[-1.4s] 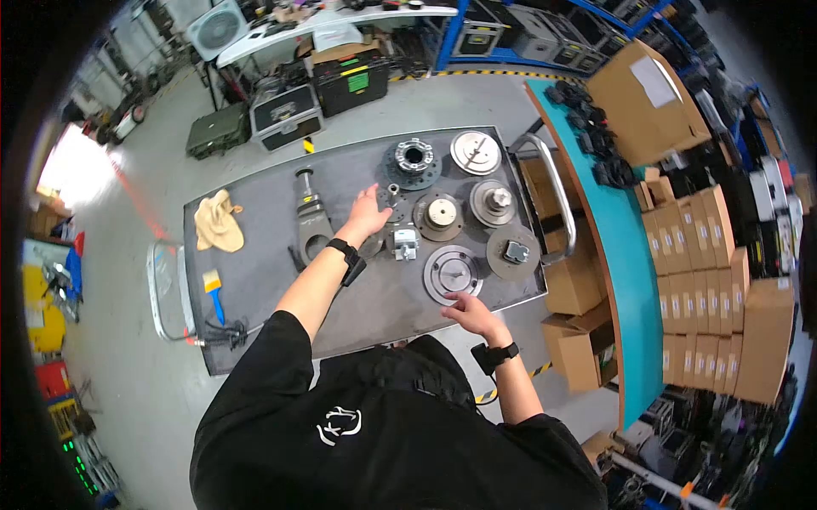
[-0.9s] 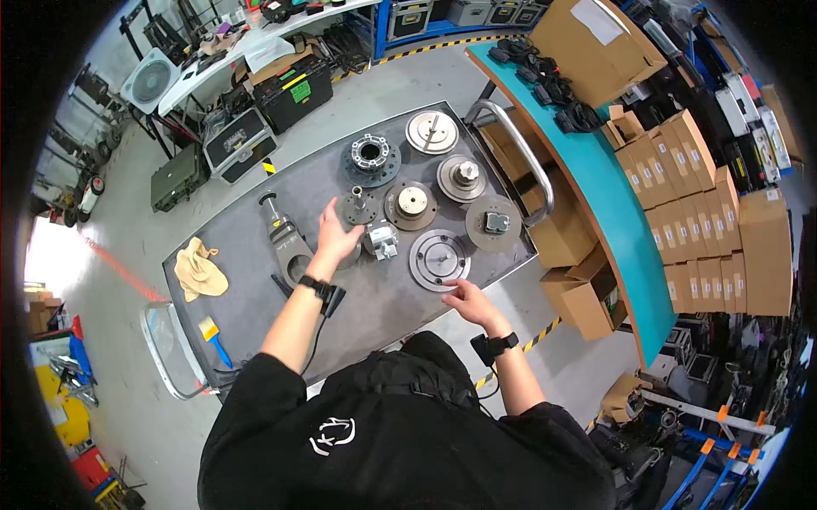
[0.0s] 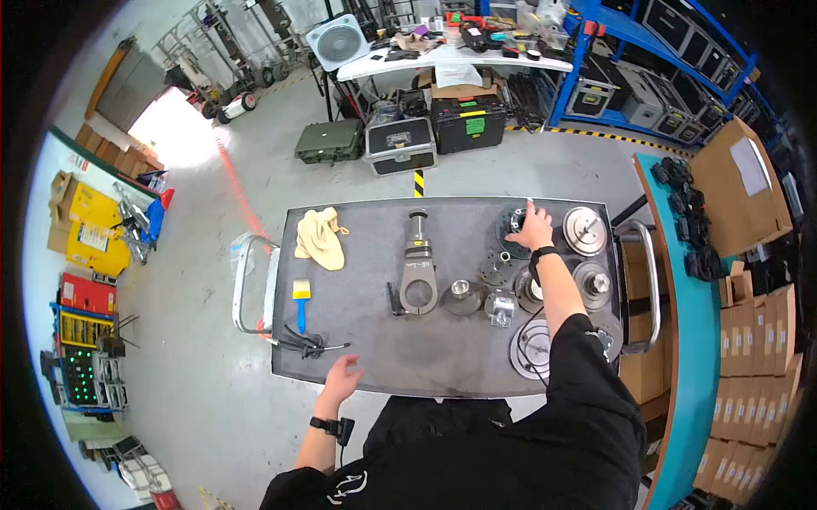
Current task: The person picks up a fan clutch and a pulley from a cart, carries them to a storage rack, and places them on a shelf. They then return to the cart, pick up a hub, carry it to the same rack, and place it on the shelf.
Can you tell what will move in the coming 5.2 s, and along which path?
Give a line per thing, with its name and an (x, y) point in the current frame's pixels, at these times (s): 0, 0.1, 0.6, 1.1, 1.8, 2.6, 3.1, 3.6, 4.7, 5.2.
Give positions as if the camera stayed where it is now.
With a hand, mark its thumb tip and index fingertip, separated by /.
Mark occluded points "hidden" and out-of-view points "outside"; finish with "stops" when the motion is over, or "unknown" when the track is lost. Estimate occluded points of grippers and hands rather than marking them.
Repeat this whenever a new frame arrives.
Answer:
dark round flanged metal hub: (517, 229) (517, 230) (523, 214) (554, 227) (581, 503) outside outside outside hidden hidden
left hand: (362, 372)/(355, 357) (359, 380)/(352, 367) (370, 387)/(366, 377) (415, 331)/(425, 304) (542, 495)/(558, 488) outside outside outside unknown
right hand: (512, 239)/(532, 200) (515, 241)/(532, 201) (520, 222)/(538, 191) (556, 249)/(583, 177) outside/(626, 509) outside outside unknown

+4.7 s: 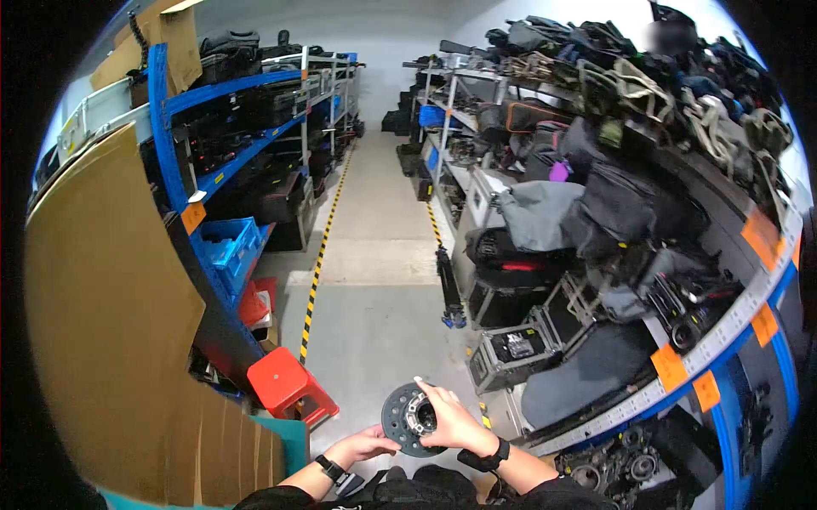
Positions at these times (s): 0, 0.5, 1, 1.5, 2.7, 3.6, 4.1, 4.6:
dark round flanged metal hub: (415, 418) (389, 286) (368, 212) (372, 169) (412, 122) (465, 103) (488, 111) (489, 112)
left hand: (397, 448)/(404, 436) (376, 314)/(382, 310) (358, 234)/(360, 234) (363, 184)/(366, 184) (405, 129)/(407, 129) (440, 113)/(445, 113) (438, 122)/(440, 124) (434, 125)/(435, 127)
right hand: (424, 438)/(422, 380) (394, 287)/(389, 251) (373, 209)/(368, 186) (374, 166)/(374, 150) (412, 121)/(415, 112) (462, 103)/(472, 97) (484, 110)/(496, 106) (485, 111)/(496, 108)

